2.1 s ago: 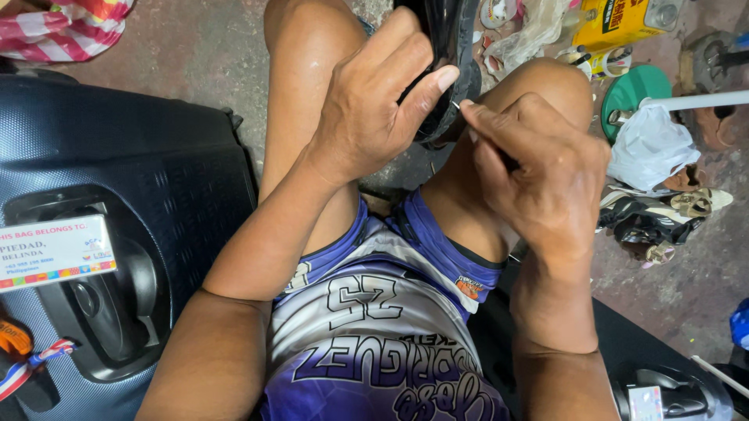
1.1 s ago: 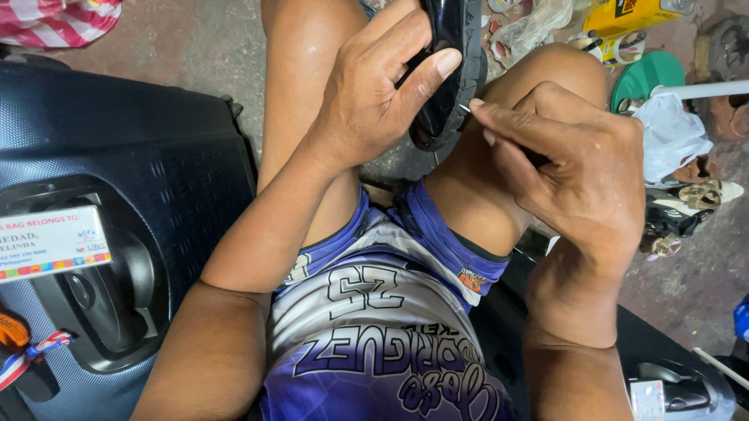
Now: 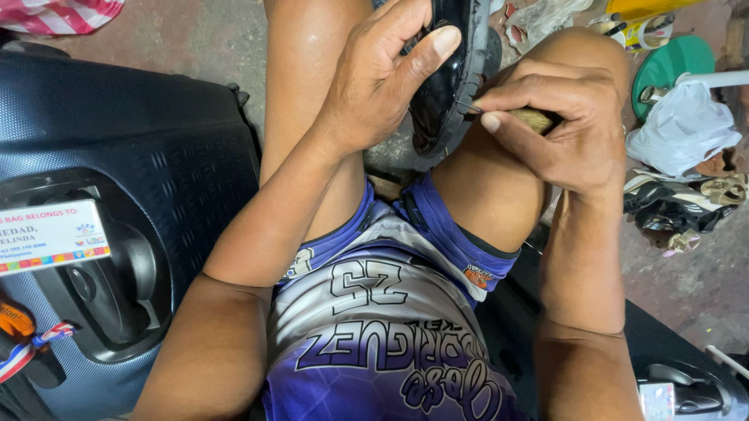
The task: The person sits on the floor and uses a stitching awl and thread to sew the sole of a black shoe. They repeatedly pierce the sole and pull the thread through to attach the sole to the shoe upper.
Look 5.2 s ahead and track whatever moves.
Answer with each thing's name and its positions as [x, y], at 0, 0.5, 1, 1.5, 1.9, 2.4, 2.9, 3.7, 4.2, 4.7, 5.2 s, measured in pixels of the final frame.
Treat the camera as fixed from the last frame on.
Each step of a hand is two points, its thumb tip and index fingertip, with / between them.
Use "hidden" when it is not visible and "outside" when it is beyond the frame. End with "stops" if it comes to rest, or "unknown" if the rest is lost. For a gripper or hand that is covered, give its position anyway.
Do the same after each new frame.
glossy black shoe: [454, 49] [455, 48] [454, 30] [451, 43] [435, 24] [430, 36] [483, 18] outside outside outside outside
wooden-handled stitching awl: [520, 118] [504, 116] [501, 115] [493, 119] [519, 130] [492, 123] [526, 139] [557, 7] [521, 1] outside outside
left hand: [452, 38]/[449, 42] [453, 32]/[442, 37] [452, 36]/[436, 35] [453, 35]/[427, 53] [434, 34]/[408, 40] [435, 45]/[410, 46] [480, 53]/[452, 46] outside outside outside outside
right hand: [483, 113]/[479, 100] [471, 117]/[483, 118] [475, 113]/[484, 108] [448, 121]/[475, 114] [488, 127]/[485, 112] [472, 111]/[465, 91] [497, 126]/[497, 97] [513, 0]/outside [494, 1]/[496, 11] outside outside

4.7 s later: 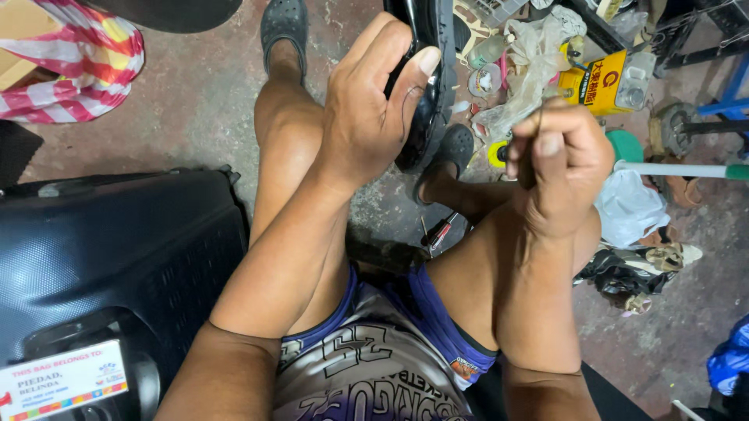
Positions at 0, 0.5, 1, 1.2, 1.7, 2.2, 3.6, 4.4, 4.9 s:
glossy black shoe: [426, 56] [445, 60] [451, 66] [451, 69] [448, 73] [437, 77] [430, 92] [442, 90] [439, 94]
wooden-handled stitching awl: [532, 146] [500, 144] [475, 143] [500, 149] [546, 130] [497, 152] [503, 140] [492, 147] [516, 140]
left hand: [432, 55]/[411, 68] [450, 74]/[425, 75] [453, 75]/[429, 79] [451, 78]/[430, 81] [452, 81]/[427, 85] [437, 74]/[411, 89] [427, 95]/[419, 92] [447, 92]/[428, 95] [442, 99]/[426, 98]
right hand: [556, 139]/[532, 139] [494, 131]/[494, 118] [449, 135]/[467, 126] [489, 127]/[494, 128] [571, 105]/[552, 119] [465, 134]/[473, 127] [472, 134]/[479, 133] [468, 143]/[480, 147] [490, 128]/[506, 127]

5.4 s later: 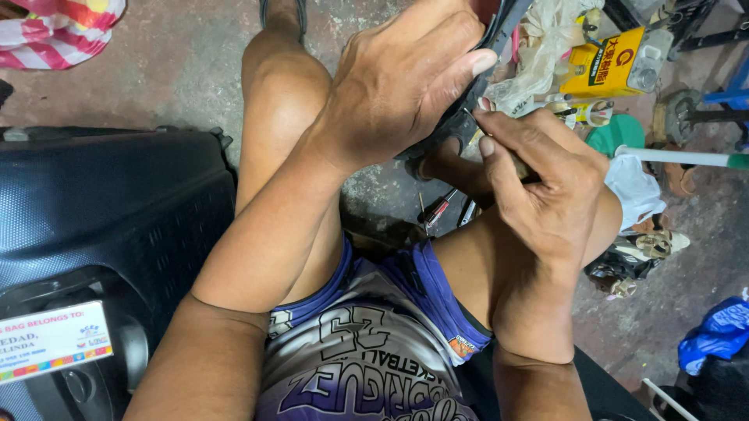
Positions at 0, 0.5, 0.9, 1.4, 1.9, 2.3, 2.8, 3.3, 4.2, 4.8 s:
glossy black shoe: [480, 49] [484, 48] [487, 49] [493, 52] [494, 45] [477, 40] [461, 40] [469, 48] [473, 58] [465, 52]
wooden-handled stitching awl: [510, 153] [503, 160] [508, 151] [514, 143] [505, 148] [573, 131] [485, 120] [525, 141] [549, 135] [547, 130]
left hand: [478, 56]/[469, 48] [482, 57]/[479, 42] [489, 67]/[492, 42] [489, 42]/[474, 36] [489, 40]/[474, 36] [480, 36]/[465, 36] [466, 15]/[454, 3] [473, 43]/[463, 30] [472, 67]/[452, 66] [462, 55]/[453, 49]
right hand: [490, 138]/[488, 112] [492, 149]/[483, 118] [487, 139]/[483, 108] [481, 138]/[481, 126] [496, 143]/[484, 144] [601, 111]/[571, 112] [449, 117]/[459, 111] [522, 115]/[508, 126] [552, 108]/[543, 117] [544, 106]/[542, 115]

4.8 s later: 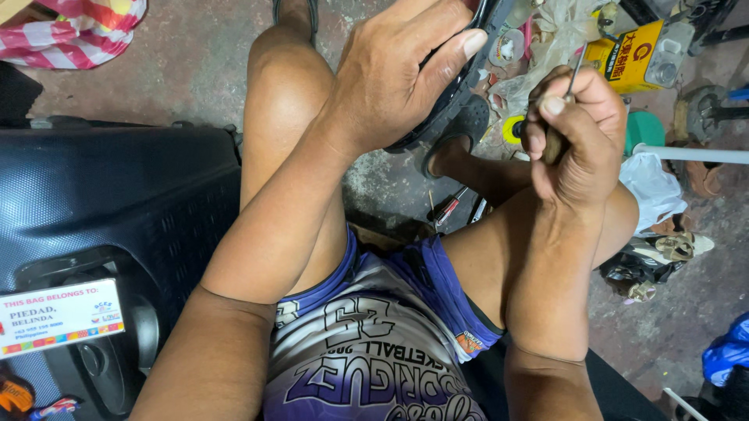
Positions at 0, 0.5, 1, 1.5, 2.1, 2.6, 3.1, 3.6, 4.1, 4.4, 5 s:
glossy black shoe: [470, 41] [464, 38] [465, 39] [466, 42] [475, 63] [473, 64] [471, 46] [476, 38] [472, 48] [475, 48] [484, 36]
wooden-handled stitching awl: [558, 120] [504, 142] [491, 144] [493, 144] [504, 157] [511, 145] [506, 142] [505, 136] [504, 132] [506, 130] [484, 127]
left hand: [467, 44]/[459, 39] [467, 37]/[466, 18] [473, 35]/[469, 16] [468, 35]/[459, 33] [489, 67]/[486, 49] [473, 38]/[478, 27] [484, 34]/[478, 21] [487, 34]/[486, 15] [487, 37]/[484, 23] [480, 22]/[486, 11] [480, 7]/outside
right hand: [555, 97]/[553, 105] [482, 135]/[485, 112] [476, 134]/[471, 118] [482, 138]/[469, 112] [485, 145]/[474, 116] [484, 140]/[481, 121] [482, 140]/[476, 113] [484, 134]/[473, 106] [476, 127]/[473, 109] [477, 129]/[471, 119] [435, 134]/[465, 125]

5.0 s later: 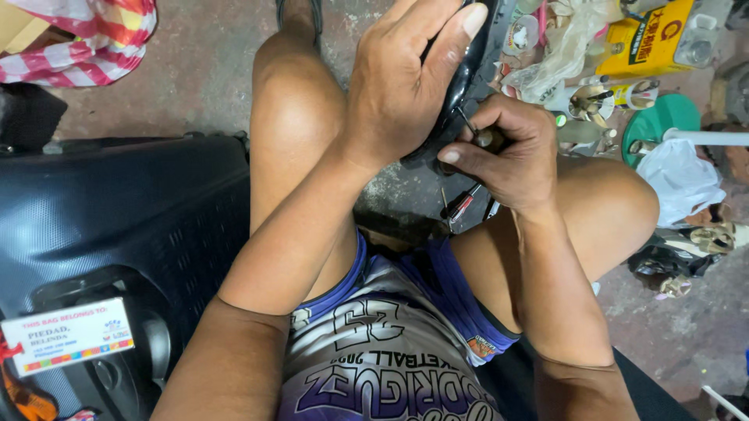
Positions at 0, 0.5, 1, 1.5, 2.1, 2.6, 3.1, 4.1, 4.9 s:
glossy black shoe: [474, 49] [453, 39] [460, 40] [451, 33] [455, 39] [460, 42] [455, 38] [457, 41] [438, 42]
wooden-handled stitching awl: [483, 137] [483, 131] [477, 131] [495, 142] [489, 133] [480, 134] [477, 133] [514, 132] [495, 134]
left hand: [467, 20]/[468, 6] [456, 17]/[444, 22] [455, 14]/[439, 34] [448, 11]/outside [460, 15]/outside [456, 12]/[441, 25] [451, 12]/[437, 27] [455, 17]/[443, 21] [444, 22]/[433, 7]
right hand: [432, 145]/[463, 136] [465, 125]/[471, 131] [420, 138]/[464, 125] [469, 136]/[476, 139] [473, 121]/[470, 118] [431, 126]/[472, 125] [433, 129]/[474, 127] [497, 106]/[496, 109] [481, 128]/[476, 114]

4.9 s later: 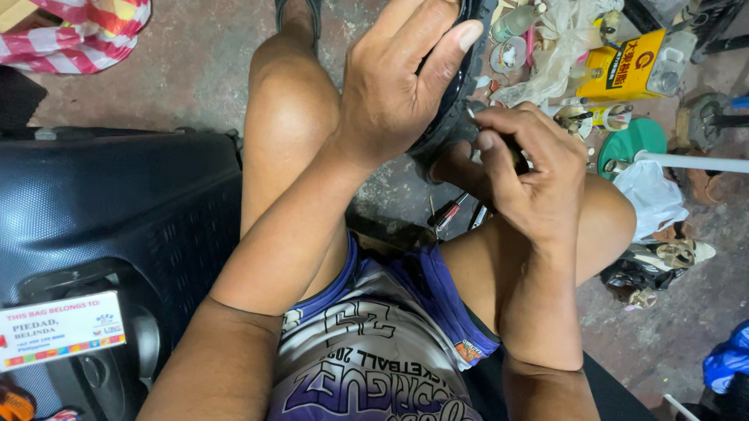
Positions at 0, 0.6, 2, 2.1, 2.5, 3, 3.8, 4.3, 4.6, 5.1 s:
glossy black shoe: [461, 49] [461, 48] [478, 49] [478, 49] [472, 53] [548, 44] [577, 53] [562, 59] [572, 64] [583, 54]
wooden-handled stitching awl: [503, 143] [495, 142] [489, 136] [488, 137] [511, 160] [521, 132] [540, 128] [535, 128] [542, 132] [536, 135]
left hand: [470, 30]/[460, 14] [470, 31]/[464, 13] [475, 21]/[462, 23] [475, 21]/[459, 29] [479, 28]/[462, 27] [523, 53]/[514, 36] [475, 70]/[492, 55] [493, 105]/[489, 102] [506, 116]/[496, 112] [522, 133]/[480, 127]
right hand: [489, 136]/[485, 122] [481, 128]/[475, 126] [437, 107]/[483, 125] [436, 108]/[481, 129] [473, 150]/[492, 151] [554, 36]/[534, 17] [608, 30]/[587, 21] [595, 26]/[585, 21] [618, 25]/[597, 13] [597, 33]/[610, 9]

